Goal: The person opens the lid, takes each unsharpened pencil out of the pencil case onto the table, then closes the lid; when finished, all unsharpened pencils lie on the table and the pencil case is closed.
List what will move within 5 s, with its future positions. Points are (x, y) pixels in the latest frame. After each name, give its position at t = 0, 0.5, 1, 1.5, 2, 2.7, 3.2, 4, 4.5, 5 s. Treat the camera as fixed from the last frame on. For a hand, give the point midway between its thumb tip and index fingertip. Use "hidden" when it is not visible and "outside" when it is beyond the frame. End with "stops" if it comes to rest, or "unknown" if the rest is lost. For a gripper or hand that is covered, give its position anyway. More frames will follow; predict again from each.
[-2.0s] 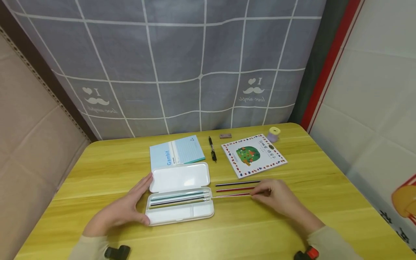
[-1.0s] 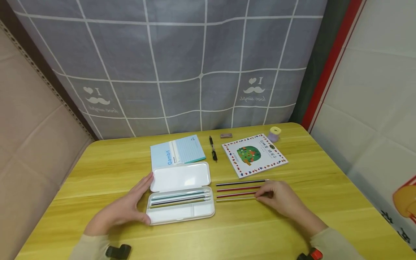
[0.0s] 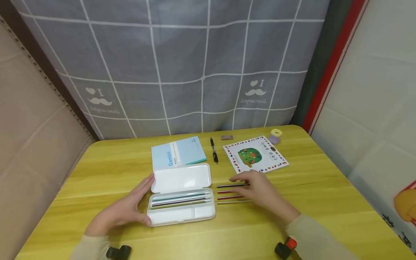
teal striped pencil: (181, 196) (181, 196) (181, 196) (181, 198) (181, 200) (187, 196) (207, 190) (236, 190) (244, 197) (247, 205)
right hand: (230, 187) (206, 195) (196, 200) (195, 199) (194, 201) (205, 195) (224, 190) (254, 192) (261, 200) (262, 205)

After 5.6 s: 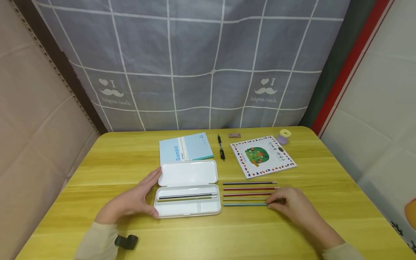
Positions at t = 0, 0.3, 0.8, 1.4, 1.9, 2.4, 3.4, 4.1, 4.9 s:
black striped pencil: (188, 196) (188, 196) (188, 196) (188, 196) (187, 196) (187, 197) (191, 194) (216, 190) (241, 196)
right hand: (267, 208) (266, 205) (244, 193) (204, 194) (200, 196) (201, 197) (206, 193) (233, 191) (259, 197)

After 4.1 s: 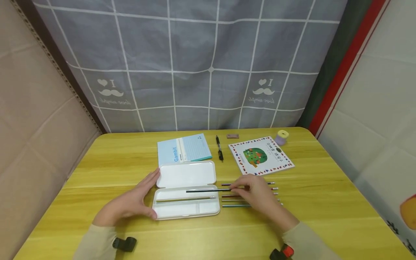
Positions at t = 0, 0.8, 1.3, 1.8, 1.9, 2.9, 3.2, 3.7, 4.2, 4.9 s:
black striped pencil: (214, 191) (239, 196) (250, 203) (250, 210) stops
right hand: (231, 192) (256, 197) (265, 204) (266, 211) (265, 211) (263, 211) (248, 199) (216, 195) (203, 196) (202, 198)

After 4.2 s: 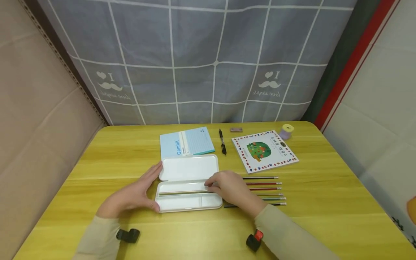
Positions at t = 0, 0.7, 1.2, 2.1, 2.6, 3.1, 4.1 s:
yellow striped pencil: (188, 193) (188, 192) (189, 189) (199, 188) (217, 191) (238, 202) (255, 212)
right hand: (205, 189) (204, 191) (205, 187) (220, 186) (241, 190) (262, 202) (276, 215)

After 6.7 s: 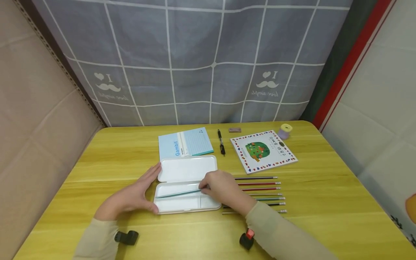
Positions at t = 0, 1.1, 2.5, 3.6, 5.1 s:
teal striped pencil: (187, 193) (207, 193) (255, 223) stops
right hand: (199, 191) (227, 195) (274, 227) (270, 218) (215, 169)

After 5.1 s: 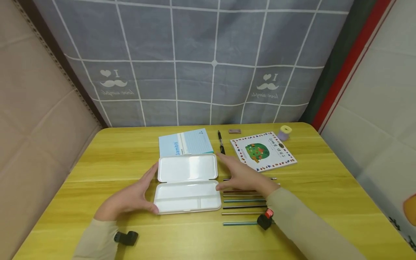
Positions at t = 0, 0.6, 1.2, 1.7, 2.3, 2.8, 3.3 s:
white plastic pencil case: (188, 185) (188, 184) (189, 187) (188, 192) (187, 198) stops
right hand: (215, 170) (215, 171) (222, 182) (224, 193) (226, 211) (224, 221) (223, 224)

